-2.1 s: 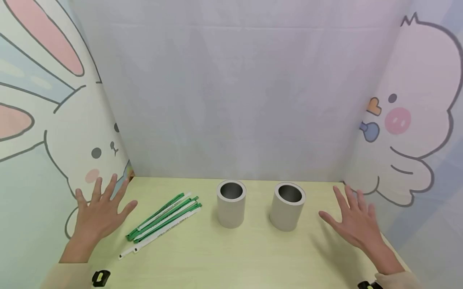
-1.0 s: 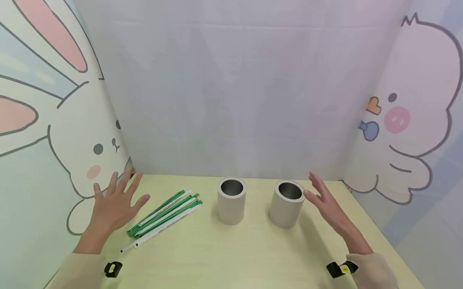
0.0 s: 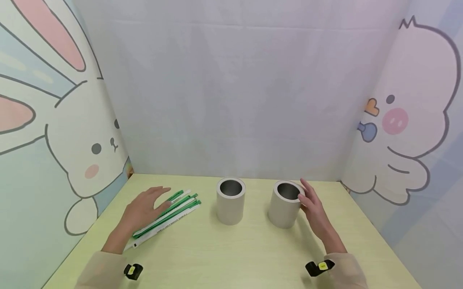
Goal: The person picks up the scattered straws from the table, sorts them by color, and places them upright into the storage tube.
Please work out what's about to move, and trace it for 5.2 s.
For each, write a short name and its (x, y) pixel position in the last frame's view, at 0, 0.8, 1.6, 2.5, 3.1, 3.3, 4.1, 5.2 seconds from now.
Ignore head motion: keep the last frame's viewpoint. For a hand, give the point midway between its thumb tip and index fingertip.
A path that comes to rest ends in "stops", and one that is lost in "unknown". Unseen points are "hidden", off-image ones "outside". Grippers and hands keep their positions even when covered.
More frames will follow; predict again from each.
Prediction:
white paper-wrapped straw: (168, 226) (168, 226) (168, 226) (174, 220) (170, 217) (177, 211) (233, 180) (282, 167)
left hand: (168, 199) (174, 215) (172, 223) (174, 223) (176, 214) (180, 206) (232, 175) (282, 164)

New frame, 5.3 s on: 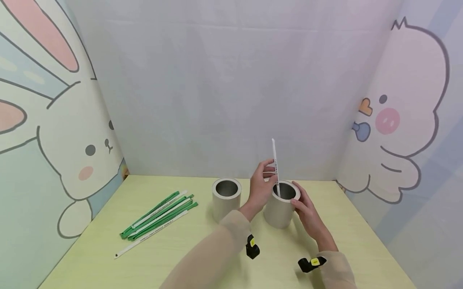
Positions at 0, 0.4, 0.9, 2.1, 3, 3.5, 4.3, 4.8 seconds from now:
white paper-wrapped straw: (276, 170) (276, 174) (288, 180) stops
white paper-wrapped straw: (152, 234) (152, 234) (152, 234) (152, 234) (156, 229) (157, 229) (212, 208) (239, 186)
left hand: (277, 168) (277, 173) (245, 167) (164, 223) (160, 232) (163, 228) (210, 212) (241, 183)

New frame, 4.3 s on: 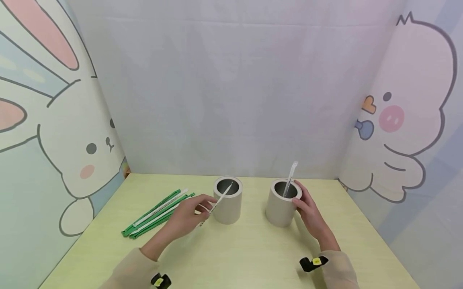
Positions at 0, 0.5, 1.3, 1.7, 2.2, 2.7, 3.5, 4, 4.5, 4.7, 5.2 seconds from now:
white paper-wrapped straw: (213, 208) (241, 185) (268, 155) (276, 156) (279, 173) (279, 178) stops
left hand: (212, 211) (242, 182) (269, 150) (276, 151) (280, 171) (271, 166) (188, 186) (172, 206) stops

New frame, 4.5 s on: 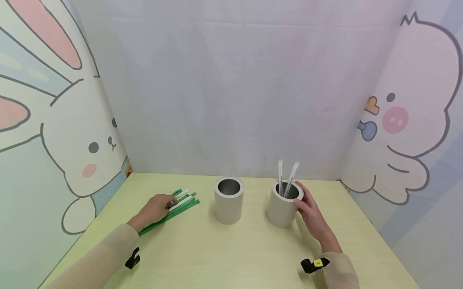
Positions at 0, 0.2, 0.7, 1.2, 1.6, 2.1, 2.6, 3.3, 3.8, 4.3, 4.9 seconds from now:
white paper-wrapped straw: (169, 210) (169, 210) (170, 209) (179, 202) (200, 193) (238, 179) (273, 153) (280, 169) (287, 179) stops
left hand: (170, 210) (170, 210) (171, 207) (182, 195) (200, 193) (238, 171) (274, 147) (280, 164) (276, 166) (238, 157) (193, 175)

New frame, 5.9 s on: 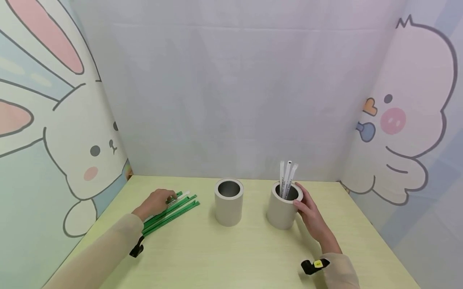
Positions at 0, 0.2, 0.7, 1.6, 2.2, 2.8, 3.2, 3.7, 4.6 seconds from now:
white paper-wrapped straw: (168, 205) (168, 205) (168, 206) (190, 195) (230, 187) (269, 164) (274, 161) (283, 161) (281, 175)
left hand: (168, 204) (168, 205) (170, 204) (192, 188) (232, 180) (271, 159) (276, 153) (284, 154) (279, 169)

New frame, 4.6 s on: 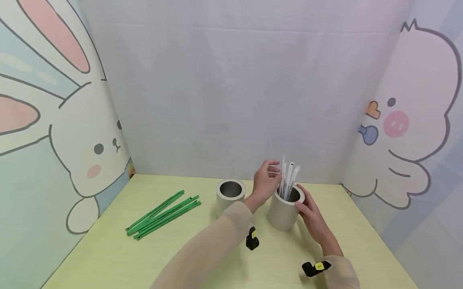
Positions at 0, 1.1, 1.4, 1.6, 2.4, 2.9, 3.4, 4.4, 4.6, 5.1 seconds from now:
left hand: (281, 170) (212, 163) (196, 170) (189, 174) (177, 196) (176, 208) (174, 214) (171, 219) stops
right hand: (299, 195) (303, 187) (298, 180) (289, 177) (248, 186) (245, 190) (243, 192) stops

